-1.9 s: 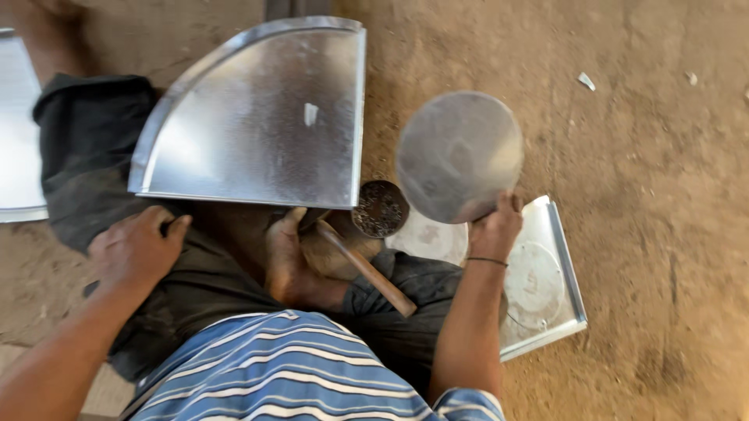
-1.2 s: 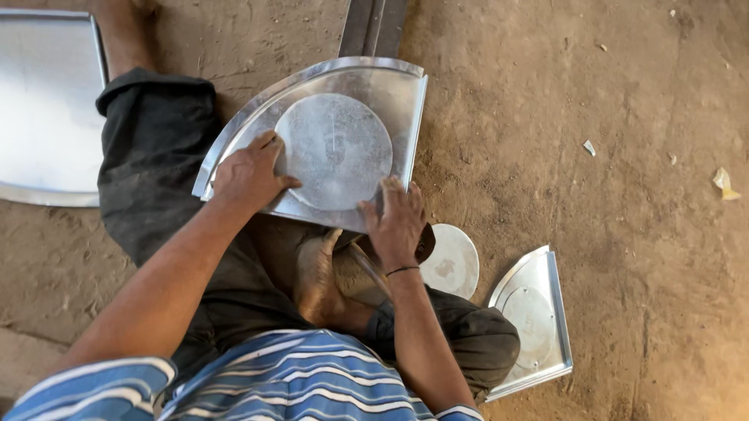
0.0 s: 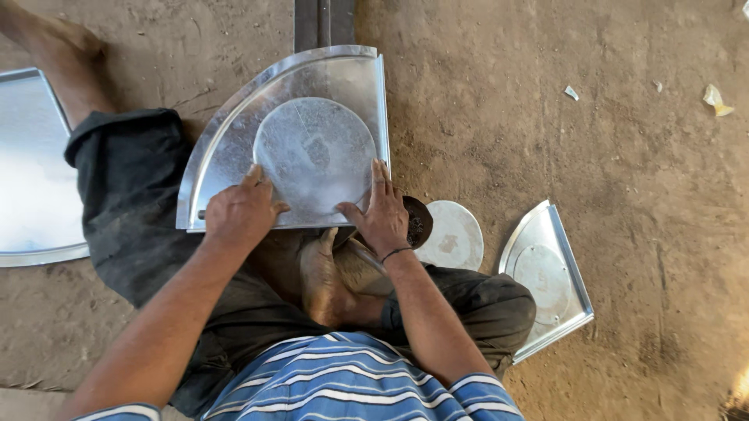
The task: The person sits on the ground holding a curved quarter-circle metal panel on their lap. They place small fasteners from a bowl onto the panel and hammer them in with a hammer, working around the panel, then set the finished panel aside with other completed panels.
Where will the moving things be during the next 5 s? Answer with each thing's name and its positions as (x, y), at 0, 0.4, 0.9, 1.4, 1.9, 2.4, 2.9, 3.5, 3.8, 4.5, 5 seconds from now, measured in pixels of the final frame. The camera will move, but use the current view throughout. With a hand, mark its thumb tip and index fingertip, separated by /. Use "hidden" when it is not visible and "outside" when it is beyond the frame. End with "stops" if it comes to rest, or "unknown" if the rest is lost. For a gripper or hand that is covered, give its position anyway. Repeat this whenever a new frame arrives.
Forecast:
dark metal punch: hidden hidden hidden hidden hidden hidden hidden hidden hidden (245, 329) (269, 324)
left hand: (289, 207)/(268, 185) (285, 187)/(278, 166) (266, 193)/(249, 165) (268, 193)/(253, 167) (258, 192)/(251, 168) (257, 191)/(252, 168) (262, 193)/(253, 171) (267, 191)/(255, 167) (268, 192)/(255, 167) (260, 273)/(269, 277) (291, 315)/(291, 292)
right hand: (338, 201)/(377, 157) (339, 197)/(373, 162) (339, 194)/(368, 161) (344, 190)/(368, 162) (344, 189)/(366, 162) (344, 189)/(367, 161) (344, 187)/(367, 159) (346, 187)/(366, 161) (346, 187)/(368, 161) (415, 216)/(415, 212) (402, 216)/(395, 207)

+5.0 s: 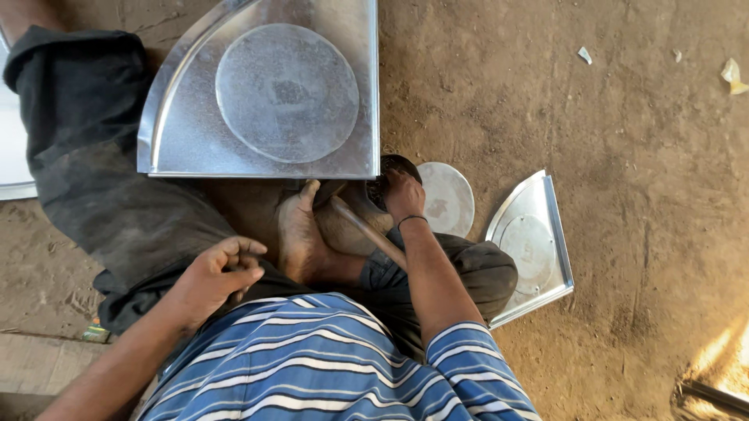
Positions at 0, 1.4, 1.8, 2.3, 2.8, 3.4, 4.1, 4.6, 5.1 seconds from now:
quarter-circle metal panel: (276, 84) (287, 56) (286, 62) (291, 75) (290, 79) (289, 83) (287, 81) stops
round metal disc: (287, 94) (309, 55) (306, 64) (307, 79) stops
wooden-handled hammer: (370, 232) (370, 232) (370, 232) (370, 232) (358, 225) (368, 194) (343, 184) (343, 191) (360, 194)
dark metal punch: (240, 281) hidden hidden hidden hidden hidden hidden hidden (268, 245)
left hand: (263, 273)/(265, 248) (279, 120)/(291, 101) (283, 134)/(288, 117) (285, 152)/(288, 134) (290, 151)/(290, 133) (292, 149)/(289, 135) (278, 155)/(289, 136) (276, 158)/(276, 140) (280, 242)/(288, 233)
right hand: (389, 176)/(383, 166) (313, 135)/(318, 124) (340, 134)/(343, 142) (344, 145)/(342, 154) (359, 236)/(373, 227) (378, 224)/(393, 185) (352, 200)/(362, 164) (351, 194)/(357, 160) (359, 214)/(375, 175)

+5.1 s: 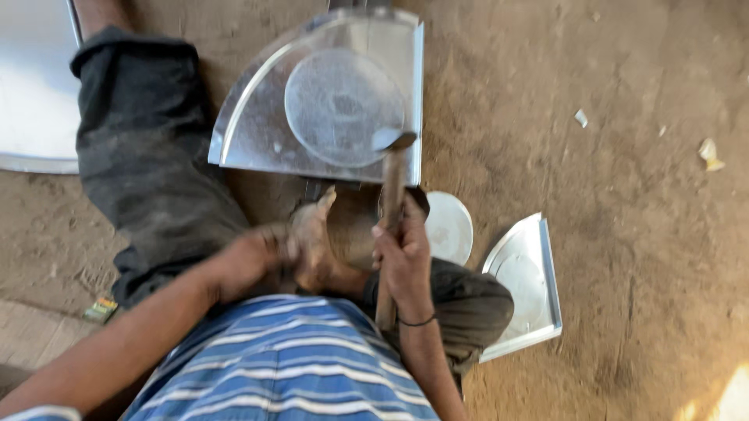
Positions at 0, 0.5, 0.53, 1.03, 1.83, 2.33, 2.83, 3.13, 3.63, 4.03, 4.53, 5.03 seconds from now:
wooden-handled hammer: (391, 208) (398, 241) (399, 240) (435, 210) (386, 233) (393, 235) (371, 217) (651, 300) (588, 213) (394, 201) (387, 205) (377, 193)
dark metal punch: (284, 251) (342, 139) (346, 140) (355, 154) (355, 158) (326, 144) (328, 147) (326, 145) stops
left hand: (297, 249)/(304, 243) (348, 152)/(352, 142) (351, 152)/(355, 141) (357, 163)/(361, 149) (358, 159)/(366, 150) (334, 154)/(340, 132) (329, 152)/(329, 139) (329, 152)/(338, 137) (328, 150)/(334, 135) (327, 148)/(338, 134) stops
right hand: (379, 230)/(397, 197) (383, 263)/(387, 270) (385, 262)/(388, 269) (410, 239)/(407, 235) (378, 247)/(381, 264) (390, 255)/(389, 265) (372, 232)/(376, 250) (534, 273)/(504, 270) (476, 245)/(452, 246) (400, 223)/(386, 240) (396, 225)/(379, 242) (378, 221)/(378, 233)

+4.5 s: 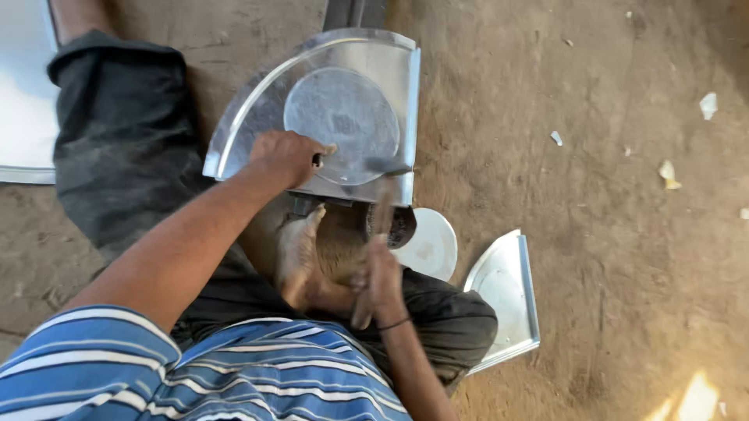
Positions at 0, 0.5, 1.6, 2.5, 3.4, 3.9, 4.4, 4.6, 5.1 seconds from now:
wooden-handled hammer: (379, 222) (372, 211) (473, 259) (589, 351) (495, 234) (397, 232) (450, 247) (408, 225) (416, 252)
dark metal punch: (316, 159) (316, 158) (315, 160) (349, 164) (336, 131) (338, 133) (350, 170) (349, 169) (361, 163)
left hand: (316, 165)/(330, 151) (314, 163)/(330, 150) (307, 161)/(331, 151) (355, 180)/(355, 165) (348, 129)/(349, 134) (347, 131)/(350, 134) (357, 184)/(358, 170) (357, 184)/(358, 169) (378, 165)/(362, 167)
right hand: (386, 240)/(369, 257) (370, 238)/(370, 249) (412, 260)/(396, 264) (480, 293)/(451, 270) (450, 269)/(432, 267) (381, 245)/(378, 250) (416, 252)/(405, 257) (407, 247)/(394, 262) (406, 284)/(389, 291)

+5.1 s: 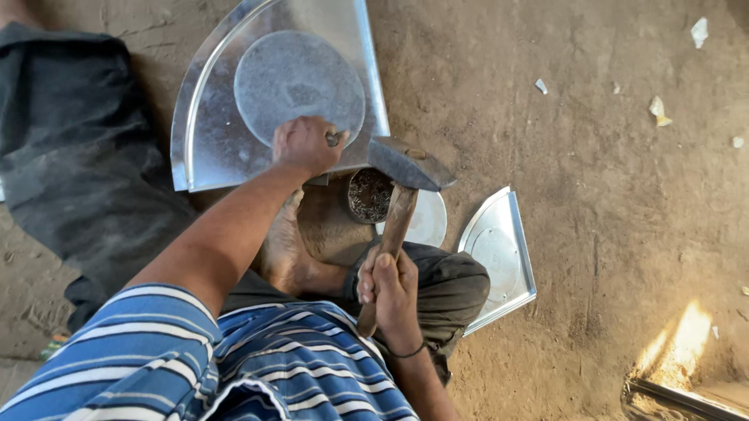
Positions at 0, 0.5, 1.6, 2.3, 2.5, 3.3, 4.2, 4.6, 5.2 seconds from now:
quarter-circle metal panel: (287, 94) (273, 51) (273, 49) (278, 83) (277, 90) (283, 99) stops
round metal disc: (300, 95) (290, 49) (287, 53) (296, 99) stops
wooden-handled hammer: (396, 225) (575, 287) (373, 212) (348, 210) (345, 216) (337, 226) (370, 187) (396, 175) (365, 208)
dark metal punch: (332, 139) (319, 92) (308, 103) (261, 136) (279, 140) (290, 140) (291, 136) (299, 153) (291, 135)
left hand: (350, 139)/(334, 142) (350, 118)/(331, 88) (324, 117)/(316, 102) (274, 150)/(269, 134) (274, 148)/(276, 135) (302, 152)/(297, 145) (305, 146)/(303, 137) (311, 164)/(307, 150) (303, 140)/(302, 135)
right hand: (388, 258)/(373, 267) (527, 268)/(517, 267) (355, 229)/(360, 232) (335, 225)/(344, 228) (332, 236)/(340, 236) (329, 242)/(332, 244) (366, 209)/(360, 208) (387, 217)/(380, 203) (357, 232)/(353, 228)

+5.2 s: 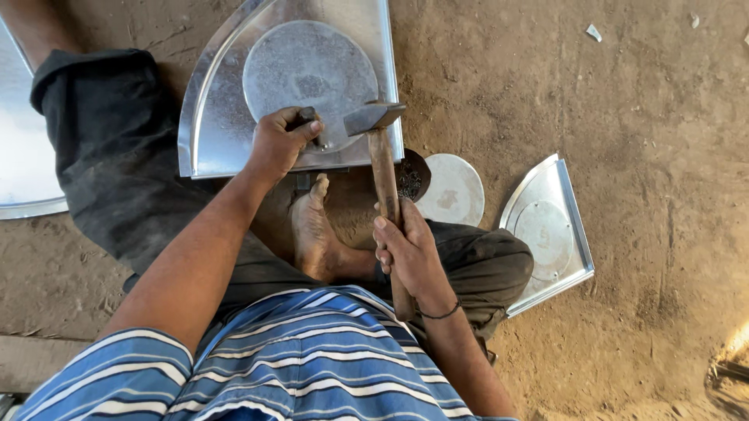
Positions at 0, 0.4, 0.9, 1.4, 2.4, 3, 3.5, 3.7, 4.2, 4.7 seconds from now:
wooden-handled hammer: (387, 191) (473, 166) (475, 195) (445, 171) (360, 184) (394, 184) (373, 189) (398, 228) (364, 240) (375, 243)
dark metal punch: (310, 122) (316, 132) (296, 108) (300, 106) (304, 104) (300, 103) (303, 102) (313, 120) (312, 121) (310, 133)
left hand: (322, 125)/(321, 121) (328, 146)/(314, 126) (317, 125)/(295, 109) (316, 125)/(298, 105) (316, 126)/(298, 104) (315, 121)/(298, 99) (318, 119)/(299, 99) (332, 137)/(306, 115) (336, 140)/(307, 121) (320, 139)/(303, 133)
right hand: (380, 217)/(377, 213) (440, 218)/(433, 202) (434, 246)/(416, 230) (418, 214)/(403, 217) (361, 201)/(376, 204) (378, 192)/(374, 208) (365, 204)/(375, 220) (388, 246)/(393, 257) (365, 254)/(371, 246) (387, 177)/(390, 174)

